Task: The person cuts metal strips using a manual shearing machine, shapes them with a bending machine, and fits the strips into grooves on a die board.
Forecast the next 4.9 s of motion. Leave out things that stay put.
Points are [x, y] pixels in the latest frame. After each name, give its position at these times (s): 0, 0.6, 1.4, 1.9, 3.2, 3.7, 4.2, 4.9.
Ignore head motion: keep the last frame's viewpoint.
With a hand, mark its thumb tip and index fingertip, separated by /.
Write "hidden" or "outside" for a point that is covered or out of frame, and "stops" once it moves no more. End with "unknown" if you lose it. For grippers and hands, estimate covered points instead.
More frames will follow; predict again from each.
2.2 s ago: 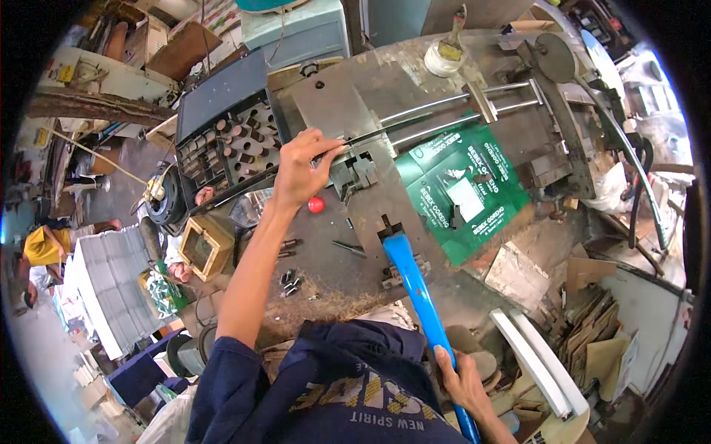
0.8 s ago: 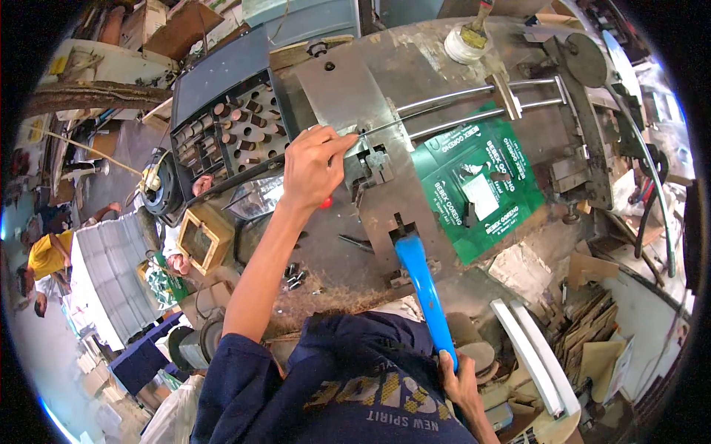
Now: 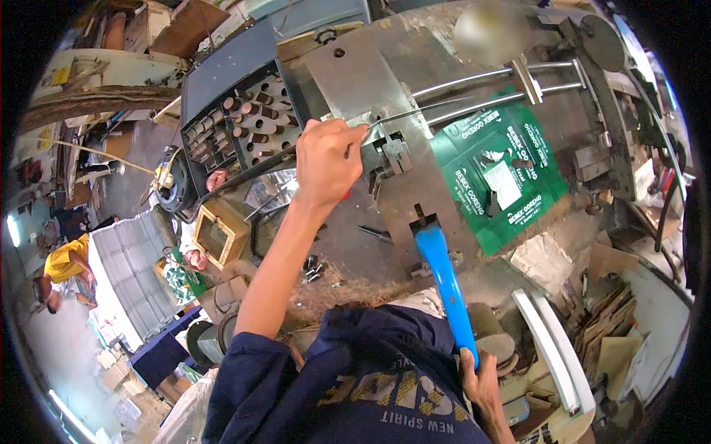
long thin dark steel strip: [361, 127] [369, 128] [363, 133] [222, 229] hidden [223, 251] stops
blue bender lever handle: [450, 294] [448, 293] [448, 286] [445, 296] [487, 263] [476, 324] [459, 317] [459, 317]
left hand: [362, 137]/[364, 128] [364, 140]/[366, 133] [362, 139]/[358, 131] [232, 235]/[225, 235] [237, 204]/[277, 173] unknown
right hand: [460, 352]/[462, 350] [458, 352]/[459, 354] [460, 343]/[464, 354] [457, 336]/[456, 340] [499, 308]/[513, 302] [464, 398]/[498, 381] [373, 136]/[384, 129] [380, 155]/[391, 146]

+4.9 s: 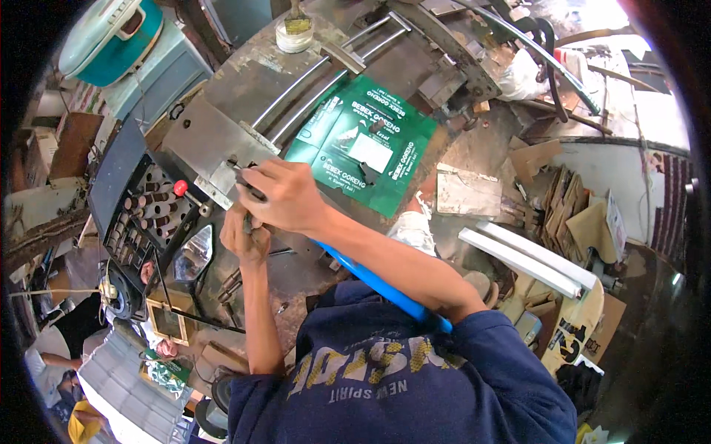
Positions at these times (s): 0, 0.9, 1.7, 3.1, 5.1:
small lever with red ball knob: [180, 188] [180, 188] [180, 188] hidden [231, 228]
steel bending punch: [233, 163] [225, 157] [246, 274] [267, 295] [267, 295]
small dark steel die block: [368, 173] [368, 173] [256, 175] [245, 178] [251, 175]
left hand: [261, 210]/[246, 195] [228, 161]/[240, 144] [257, 279]/[245, 274] [233, 155]/[239, 147] [232, 222]/[231, 226]
right hand: [244, 189]/[248, 178] [379, 162]/[389, 152] [248, 166]/[271, 150] [253, 211]/[243, 185] unknown

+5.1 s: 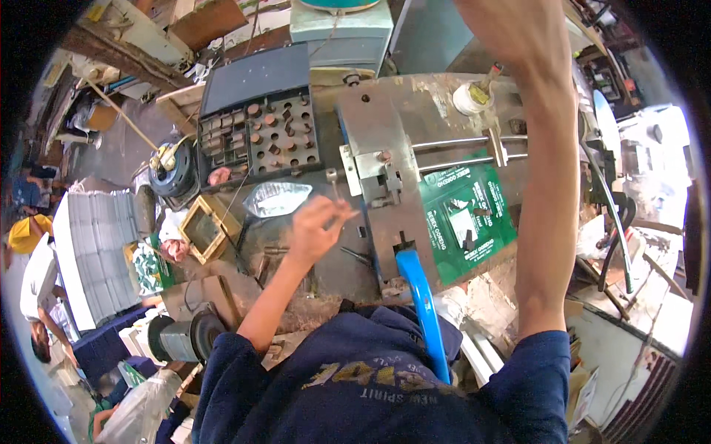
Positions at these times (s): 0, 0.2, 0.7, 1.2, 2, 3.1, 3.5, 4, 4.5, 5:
long thin dark steel strip: [221, 222] [221, 222] [221, 222] [221, 222] [204, 215] [332, 165] [368, 164] [377, 164] stops
blue bender lever handle: [427, 311] [427, 311] [427, 311] [427, 311] [427, 311] [432, 351] [424, 313] [419, 304] [415, 304] [413, 306]
left hand: [345, 201]/[342, 202] [355, 217]/[358, 204] outside outside [210, 195]/[213, 181] [339, 176]/[329, 160] [359, 175]/[374, 158] [364, 179]/[381, 163] [357, 173]/[379, 161] [353, 166]/[376, 159]

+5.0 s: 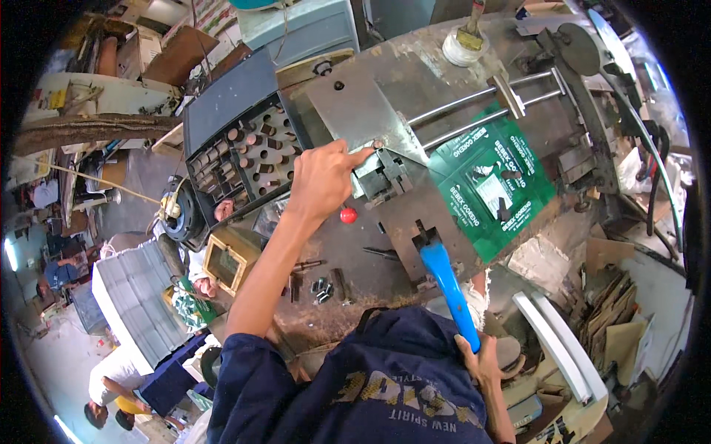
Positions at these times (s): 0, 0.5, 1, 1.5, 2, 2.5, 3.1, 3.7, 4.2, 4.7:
long thin dark steel strip: [369, 153] [373, 152] [365, 151] [365, 150] [357, 152] [444, 142] hidden hidden hidden hidden
blue bender lever handle: [453, 294] [457, 295] [453, 297] [452, 297] [453, 290] [459, 303] [465, 432] stops
left hand: [346, 164]/[369, 148] [351, 166]/[373, 151] [347, 167]/[369, 152] [350, 160]/[368, 149] [350, 158]/[363, 148] [450, 204]/[456, 175] [499, 421]/[517, 414] [458, 437]/[466, 428] [454, 443]/[462, 436] outside
right hand: [456, 339]/[467, 335] [467, 342]/[472, 355] [468, 342]/[476, 343] [464, 341]/[470, 346] [464, 343]/[475, 346] [458, 318]/[466, 322] outside outside stops

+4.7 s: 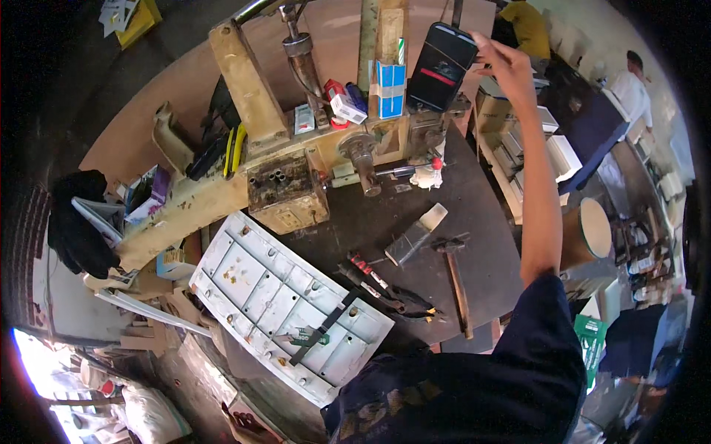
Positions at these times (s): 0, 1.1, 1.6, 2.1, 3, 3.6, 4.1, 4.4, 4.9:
long thin dark steel strip: hidden hidden hidden hidden hidden hidden [275, 328] [268, 307] [272, 307]
left hand: [226, 412]/[221, 402] [239, 407]/[233, 397] [246, 406]/[242, 395] [247, 411]/[243, 400] [253, 426]/[250, 416] [253, 417]/[255, 404] [269, 337]/[275, 335] [266, 325]/[264, 308] [269, 325]/[266, 310]
right hand: [478, 44]/[472, 34] [445, 98]/[475, 35] [446, 84]/[477, 32] [443, 94]/[482, 39] [442, 85]/[483, 40] [434, 92]/[474, 55] [294, 315]/[281, 315] [286, 289]/[280, 290] [292, 288]/[282, 289]

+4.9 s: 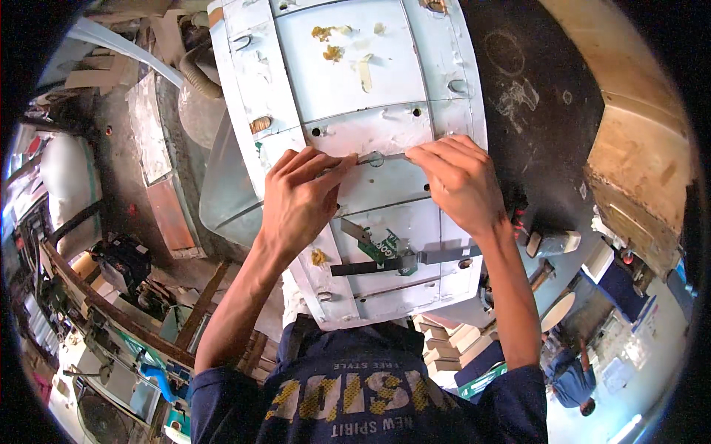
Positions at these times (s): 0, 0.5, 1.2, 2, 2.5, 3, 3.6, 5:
long thin dark steel strip: [367, 160] [366, 174] [177, 386] [187, 408] stops
blue bender lever handle: [161, 381] [161, 381] [161, 381] [174, 360] [172, 360] [172, 358] [174, 351] [177, 350]
left hand: [332, 180]/[354, 158] [327, 197]/[350, 176] [179, 395]/[175, 377] [196, 411]/[187, 410] stops
right hand: [430, 165]/[415, 153] [446, 182]/[426, 168] [189, 417]/[173, 425] [168, 368]/[170, 354] [166, 380]/[162, 367] [166, 377]/[163, 366] [169, 371]/[166, 356] [168, 369]/[163, 351]

